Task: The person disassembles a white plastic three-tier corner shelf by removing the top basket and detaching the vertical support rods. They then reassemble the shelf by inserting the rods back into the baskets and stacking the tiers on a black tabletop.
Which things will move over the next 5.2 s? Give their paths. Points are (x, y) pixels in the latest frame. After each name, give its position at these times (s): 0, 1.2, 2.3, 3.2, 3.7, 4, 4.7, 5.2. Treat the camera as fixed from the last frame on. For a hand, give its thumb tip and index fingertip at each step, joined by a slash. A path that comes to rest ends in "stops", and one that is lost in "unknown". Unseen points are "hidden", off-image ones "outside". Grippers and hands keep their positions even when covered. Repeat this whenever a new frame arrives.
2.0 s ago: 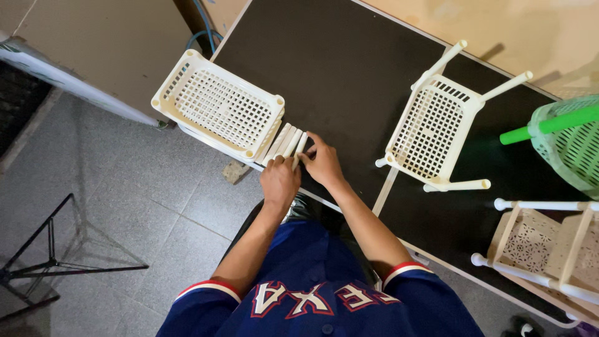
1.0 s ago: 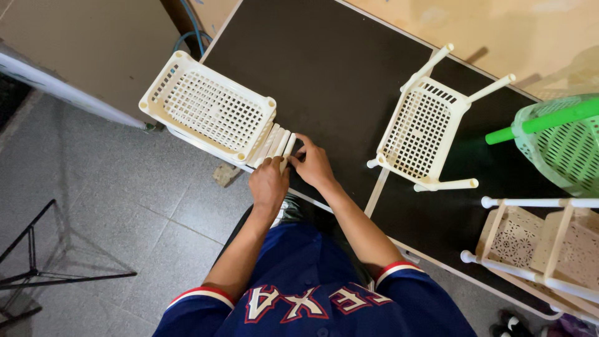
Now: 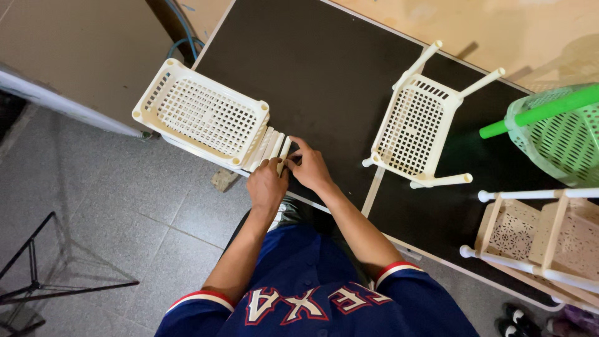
white lattice basket with legs: (414, 128) (426, 130) (434, 125) (438, 96) (444, 100) (442, 107) (448, 116) (450, 101)
white plastic rod: (451, 180) (451, 180) (453, 147) (437, 167) (454, 163) (459, 163) (454, 192) (451, 181)
white plastic rod: (284, 154) (396, 203) stops
left hand: (286, 168)/(279, 160) (390, 165)/(378, 170) (423, 169)/(432, 117) (403, 150)/(446, 130) (415, 159)/(461, 124) (417, 164)/(461, 126) (412, 171)/(460, 148) (421, 165)/(473, 137)
right hand: (286, 162)/(289, 137) (458, 181)/(486, 161) (488, 140)/(471, 150) (438, 158)/(434, 173) (447, 168)/(475, 174) (447, 168)/(487, 164) (460, 180)/(429, 191) (456, 177)/(455, 173)

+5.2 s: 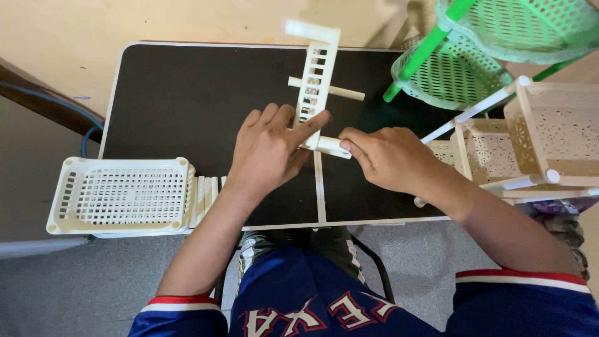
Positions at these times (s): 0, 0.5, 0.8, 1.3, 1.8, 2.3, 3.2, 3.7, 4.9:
white lattice basket with legs: (314, 89) (316, 119) (318, 116) (328, 132) (316, 127) (326, 132) (316, 135) stops
white plastic rod: (351, 153) (355, 150) (356, 154) (356, 152) (397, 124) (397, 125) (368, 130) (364, 128) (236, 176)
left hand: (310, 150)/(329, 111) (312, 168)/(325, 122) (315, 170)/(326, 121) (317, 168)/(330, 122) (289, 137)/(280, 105) (299, 150)/(286, 129) (289, 158)/(274, 137) (291, 159)/(270, 136) (240, 193)/(232, 185)
right hand: (342, 148)/(344, 145) (346, 161)/(358, 141) (350, 162)/(358, 141) (363, 148)/(353, 139) (408, 123)/(408, 119) (393, 127)/(397, 112) (365, 134)/(368, 120) (361, 135)/(366, 117) (238, 183)/(236, 148)

